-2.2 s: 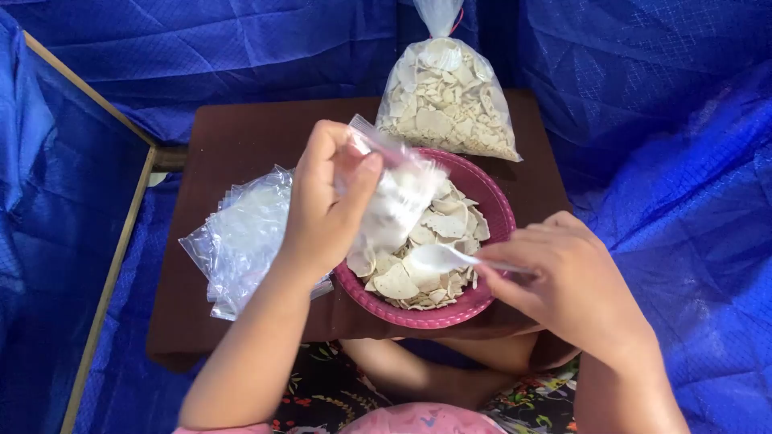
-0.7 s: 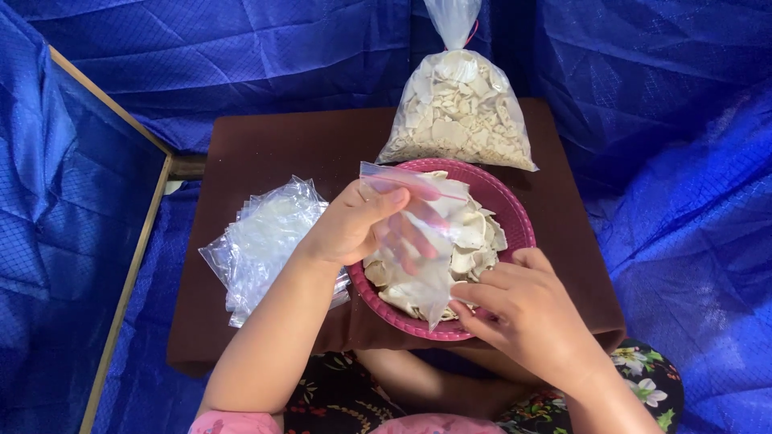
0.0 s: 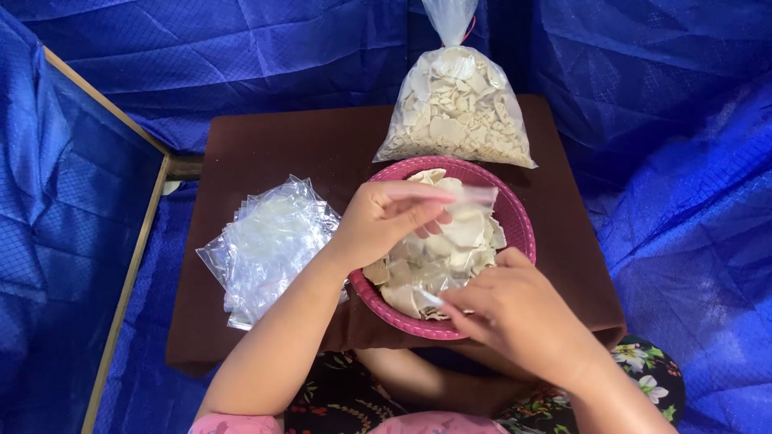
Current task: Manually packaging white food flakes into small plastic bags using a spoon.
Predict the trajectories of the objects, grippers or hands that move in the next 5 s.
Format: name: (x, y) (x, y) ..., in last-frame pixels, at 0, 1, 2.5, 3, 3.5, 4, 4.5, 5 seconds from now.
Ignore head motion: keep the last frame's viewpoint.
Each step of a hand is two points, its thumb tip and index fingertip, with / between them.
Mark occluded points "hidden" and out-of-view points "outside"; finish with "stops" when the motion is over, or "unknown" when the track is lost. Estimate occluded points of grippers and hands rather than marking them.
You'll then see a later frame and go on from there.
small clear zip bag: (437, 241) (338, 189) (392, 253) (392, 265) (416, 275) (427, 296) (430, 311) (420, 273)
white plastic spoon: (439, 301) (438, 285) (448, 248) (436, 264) (442, 261) (449, 276) (449, 292) (442, 254)
left hand: (437, 214)/(451, 199) (362, 206)/(332, 200) (414, 274)/(424, 255) (420, 307)/(424, 297) (398, 274)/(380, 227) (351, 241)/(358, 214) (394, 251)/(404, 215) (386, 241)/(362, 189)
right hand: (450, 311)/(451, 310) (466, 299)/(449, 282) (465, 252)/(480, 254) (475, 282)/(463, 260) (496, 280)/(464, 254) (520, 293)/(479, 270) (514, 312)/(479, 287) (497, 275)/(468, 252)

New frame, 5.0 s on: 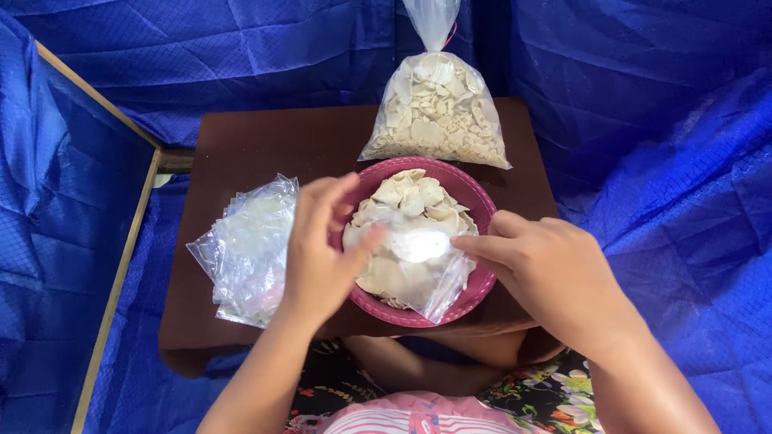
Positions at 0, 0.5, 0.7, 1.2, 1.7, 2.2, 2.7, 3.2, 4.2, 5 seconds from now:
small clear zip bag: (413, 263) (410, 253) (412, 249) (406, 254) (388, 241) (402, 243) (379, 223) (364, 201) (374, 205) (376, 202)
white plastic spoon: (434, 245) (439, 231) (442, 233) (437, 246) (440, 253) (462, 260) (447, 267) (445, 273) stops
left hand: (380, 232)/(357, 180) (415, 267)/(429, 231) (421, 267)/(432, 233) (406, 277)/(424, 245) (370, 255)/(395, 228) (394, 251)/(395, 236) (353, 210)/(375, 212) (354, 170)/(368, 170) (351, 166)/(380, 169) (354, 167)/(378, 165)
right hand: (488, 266)/(460, 243) (473, 242)/(455, 204) (472, 254)/(469, 227) (469, 261)/(474, 258) (469, 274)/(466, 247) (496, 282)/(481, 246) (471, 274)/(458, 263) (458, 275)/(458, 271) stops

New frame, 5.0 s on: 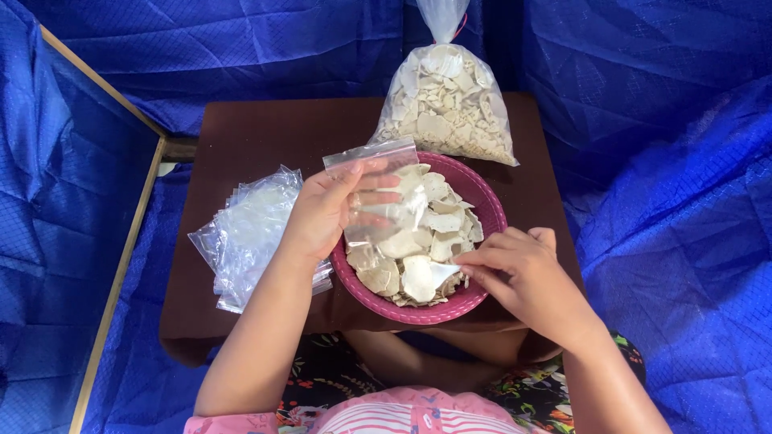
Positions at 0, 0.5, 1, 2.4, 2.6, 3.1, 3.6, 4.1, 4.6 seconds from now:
small clear zip bag: (380, 199) (393, 215) (405, 227) (436, 199) (438, 205) (437, 204) (432, 207) (420, 216) (399, 218)
white plastic spoon: (446, 270) (492, 215) (455, 171) (431, 179) (439, 185) (438, 185) (422, 188) (408, 199) (400, 184)
left hand: (358, 163)/(383, 162) (382, 202)/(383, 158) (394, 211)/(401, 171) (403, 250)/(410, 189) (408, 259)/(414, 203) (410, 265)/(422, 223) (398, 222)/(418, 219) (408, 248)/(415, 207) (387, 202)/(397, 201)
right hand: (464, 272)/(457, 268) (517, 222)/(507, 204) (472, 178)/(470, 172) (456, 170)/(462, 164) (464, 178)/(464, 168) (460, 172)/(462, 163) (451, 180)/(444, 172) (431, 190)/(426, 179) (433, 186)/(423, 174)

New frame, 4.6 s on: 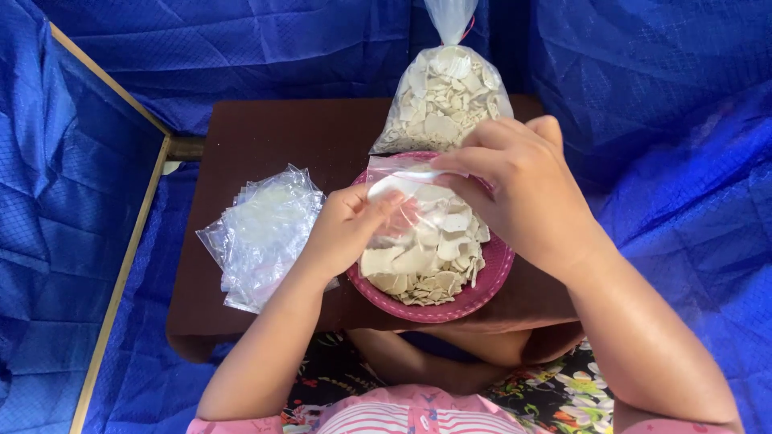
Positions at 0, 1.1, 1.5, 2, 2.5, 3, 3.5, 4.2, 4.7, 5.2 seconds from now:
small clear zip bag: (408, 217) (385, 201) (382, 195) (384, 199) (390, 198) (397, 214) (415, 220) (425, 217) stops
white plastic spoon: (410, 182) (500, 209) (479, 212) (475, 215) (501, 194) (508, 160) (465, 173) (439, 202) (440, 204) (431, 204)
left hand: (396, 201)/(405, 200) (362, 177)/(387, 169) (368, 170)/(387, 157) (365, 163)/(387, 161) (375, 167)/(392, 161) (403, 203)/(403, 155) (409, 207)/(415, 169) (417, 218)/(434, 199) (421, 230)/(437, 223) (415, 234)/(419, 226)
right hand: (444, 185)/(433, 173) (524, 215)/(519, 207) (505, 218)/(503, 211) (497, 218)/(491, 214) (523, 195)/(520, 189) (532, 166)/(529, 153) (484, 177)/(478, 172) (456, 200)/(456, 191) (463, 191)/(464, 187) (456, 193)/(453, 186)

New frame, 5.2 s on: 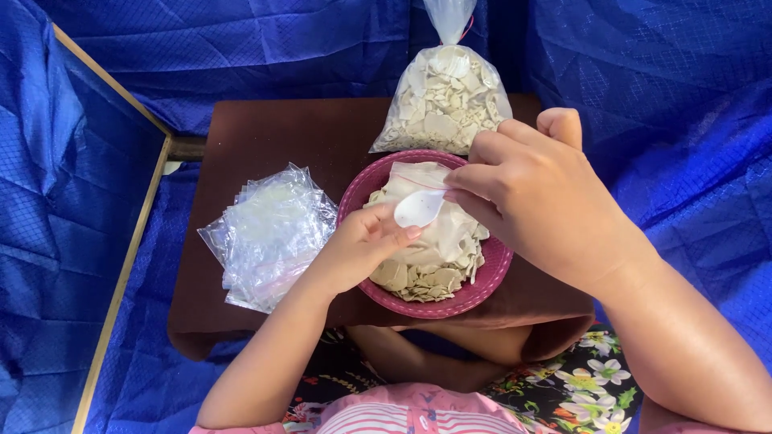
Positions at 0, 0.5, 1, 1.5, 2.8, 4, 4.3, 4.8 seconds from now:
small clear zip bag: (422, 222) (409, 221) (391, 216) (375, 203) (404, 232) (416, 238) (419, 238) (424, 236)
white plastic spoon: (429, 204) (409, 208) (483, 174) (507, 238) (516, 156) (453, 186) (448, 185) (450, 205)
left hand: (413, 234)/(418, 226) (414, 237)/(416, 193) (374, 194)/(379, 168) (358, 168)/(383, 165) (406, 204)/(415, 169) (421, 219)/(427, 194) stops
right hand: (454, 192)/(451, 185) (435, 201)/(430, 188) (510, 174)/(516, 169) (529, 233)/(533, 237) (541, 160)/(544, 155) (480, 186)/(472, 175) (479, 178)/(471, 171) (480, 204)/(471, 196)

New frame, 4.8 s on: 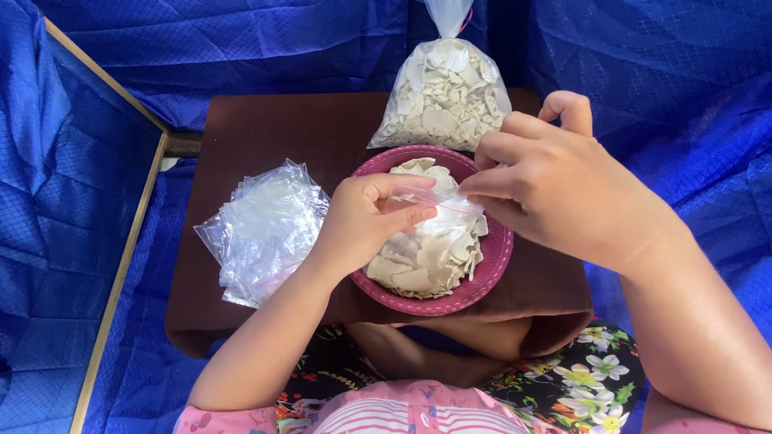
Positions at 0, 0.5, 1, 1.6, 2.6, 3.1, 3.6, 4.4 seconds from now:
small clear zip bag: (425, 234) (413, 235) (412, 231) (406, 235) (390, 217) (394, 218) (373, 206) (393, 205)
white plastic spoon: (451, 203) (439, 211) (434, 212) (423, 217) (482, 166) (502, 198) (482, 206) (490, 207)
left hand: (427, 216)/(432, 190) (424, 213)/(422, 193) (419, 211)/(415, 190) (410, 208)/(406, 198) (367, 173)/(376, 173) (367, 181)/(366, 159) (345, 162)/(358, 167) (388, 167)/(390, 153)
right hand: (482, 201)/(472, 193) (458, 208)/(456, 191) (470, 203)/(452, 186) (463, 225)/(449, 204) (519, 178)/(513, 164) (526, 201)/(526, 196) (501, 206)/(500, 205) (508, 210)/(507, 205)

